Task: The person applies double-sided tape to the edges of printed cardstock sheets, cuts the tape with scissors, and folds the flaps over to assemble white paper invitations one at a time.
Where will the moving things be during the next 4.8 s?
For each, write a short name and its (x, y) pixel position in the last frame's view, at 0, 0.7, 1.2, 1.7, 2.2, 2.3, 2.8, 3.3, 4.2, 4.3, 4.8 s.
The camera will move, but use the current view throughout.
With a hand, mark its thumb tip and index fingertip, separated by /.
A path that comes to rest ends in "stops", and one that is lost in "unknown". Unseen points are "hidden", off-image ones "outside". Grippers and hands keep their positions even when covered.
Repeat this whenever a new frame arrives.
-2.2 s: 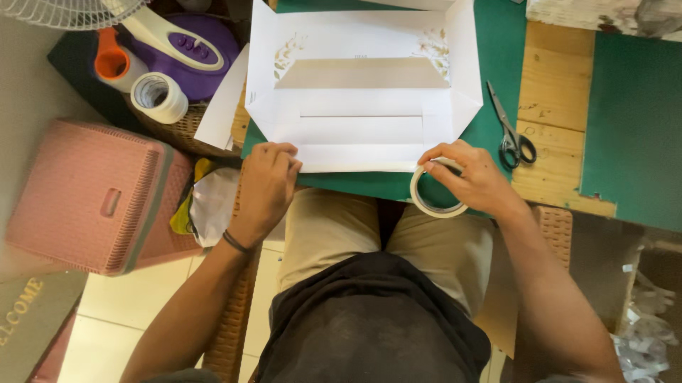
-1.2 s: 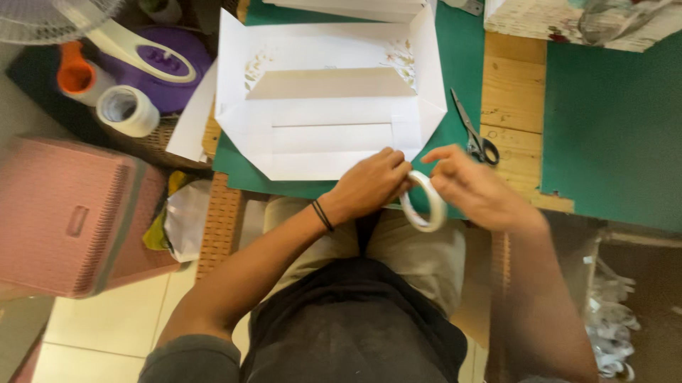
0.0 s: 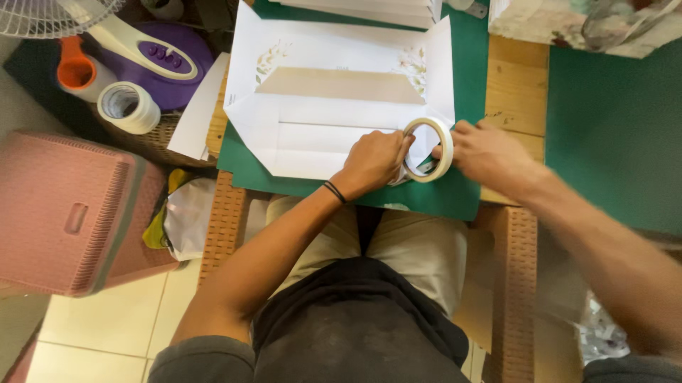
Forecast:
double-sided tape roll: (426, 150) (410, 186) (512, 124) stops
black-handled scissors: (432, 164) (496, 140) stops
white floral-printed folded cardstock: (339, 98) (335, 99) (348, 114) (354, 117) (355, 110) (356, 110) (357, 114) (355, 109) (353, 103) stops
thin white tape backing strip: hidden hidden hidden hidden hidden hidden (296, 99) (459, 86) (287, 180) stops
left hand: (411, 143)/(397, 152) (399, 171)/(392, 161) (320, 149)/(283, 105) (321, 148)/(287, 111) (320, 146)/(287, 108) (317, 146)/(288, 107) (313, 145)/(286, 111) (304, 138)/(281, 104) (304, 121)/(284, 87) stops
right hand: (460, 159)/(445, 154) (434, 200)/(428, 197) (431, 117)/(433, 86) (298, 95)/(298, 92) (296, 94)/(297, 75) (303, 89)/(304, 74) (299, 94)/(304, 92) (527, 50)/(514, 55) (279, 180)/(289, 174) (278, 180)/(284, 171) (276, 172)/(278, 165)

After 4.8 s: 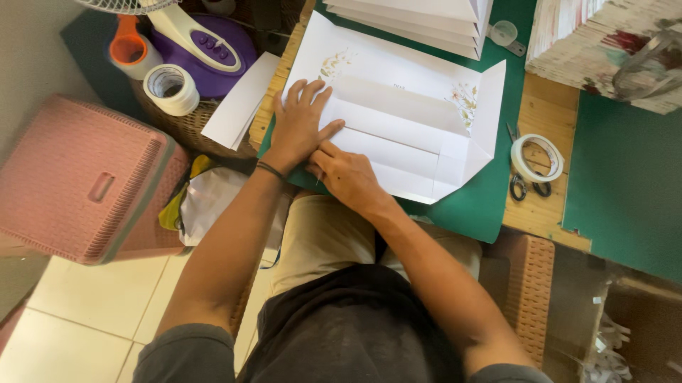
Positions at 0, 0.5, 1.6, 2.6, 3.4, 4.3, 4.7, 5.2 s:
plain white card strip: (241, 100) (241, 100) (241, 100) (241, 100) (242, 99) (406, 136) (397, 140) (395, 138)
left hand: (342, 126)/(327, 89) (341, 126)/(328, 90) (341, 124)/(327, 89) (251, 68)/(234, 57) (230, 150)/(205, 131) (323, 131)/(331, 112) (317, 135)/(326, 113) (312, 138)/(322, 116)
right hand: (310, 168)/(314, 163) (317, 178)/(325, 169) (679, 210)/(678, 212) (447, 163)/(449, 151) (448, 163)/(452, 152) (472, 156)/(471, 137) (456, 180)/(460, 162) (458, 176)/(468, 157)

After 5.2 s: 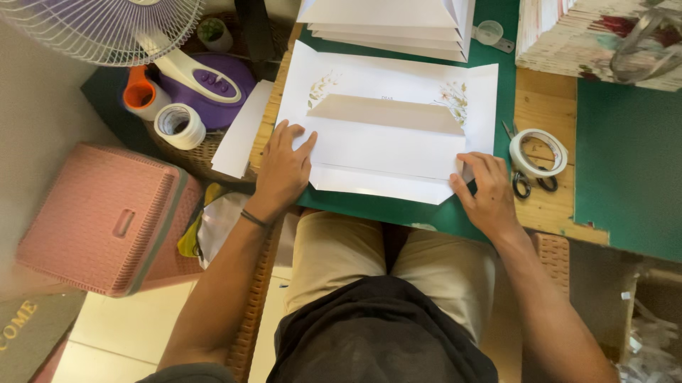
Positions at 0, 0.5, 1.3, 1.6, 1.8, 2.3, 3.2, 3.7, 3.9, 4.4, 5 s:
plain white card strip: (384, 149) (384, 150) (388, 153) (390, 151) (388, 151) (393, 153) (393, 148) (404, 150) stops
left hand: (308, 157)/(315, 135) (307, 157)/(315, 136) (307, 158)/(315, 137) (308, 158)/(315, 137) (308, 158)/(314, 136) (390, 187)/(375, 152) (365, 156)/(337, 148) (327, 137)/(306, 115) (301, 142)/(306, 101) (339, 187)/(320, 138) (363, 163)/(339, 111)
right hand: (454, 177)/(462, 157) (453, 176)/(459, 156) (454, 177)/(461, 157) (455, 177)/(460, 159) (453, 176)/(457, 161) (458, 167)/(463, 156) (365, 169)/(348, 151) (339, 155)/(352, 162) (331, 158)/(348, 164) (370, 158)/(362, 143) (378, 162)/(401, 140)

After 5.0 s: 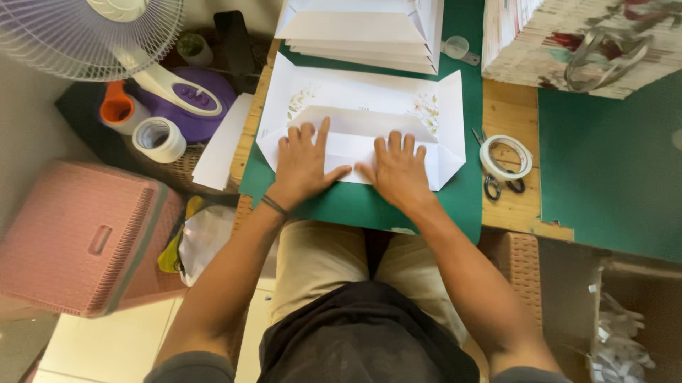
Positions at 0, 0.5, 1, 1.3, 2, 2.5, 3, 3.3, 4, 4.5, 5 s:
double-sided tape roll: (505, 157) (505, 157) (505, 157) (505, 157) (505, 157) (505, 157) (505, 157) (505, 157) (502, 141) (431, 199) (429, 202)
white floral-printed folded cardstock: (362, 128) (366, 132) (363, 124) (367, 168) (595, 189) outside outside outside hidden hidden hidden
white floral-printed folded cardstock: (358, 16) (358, 16) (358, 16) (358, 16) (358, 16) outside (334, 137) (345, 145) (345, 162) (347, 180) (355, 182)
left hand: (347, 169)/(322, 118) (361, 170)/(356, 127) (327, 155)/(314, 114) (349, 192)/(333, 154) (331, 158)/(307, 114) (334, 164)/(324, 134) (340, 171)/(332, 134) (280, 166)/(260, 156) (292, 176)/(296, 144) (366, 204)/(379, 190) (298, 171)/(292, 157)
right hand: (362, 167)/(383, 146) (380, 152)/(383, 140) (380, 144)/(406, 111) (372, 208)/(383, 185) (562, 177)/(599, 154) (353, 85)/(371, 48) (363, 221)/(367, 194) (403, 193)/(409, 168) (489, 152)/(498, 149) (478, 195)/(467, 207) (427, 185)/(424, 180)

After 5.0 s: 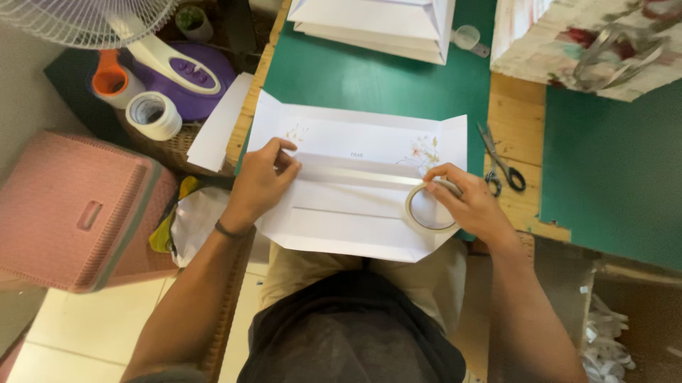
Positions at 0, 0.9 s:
double-sided tape roll: (434, 207) (461, 201)
left hand: (299, 164)/(294, 148) (295, 164)/(274, 147)
right hand: (431, 186)/(428, 181) (450, 180)/(439, 173)

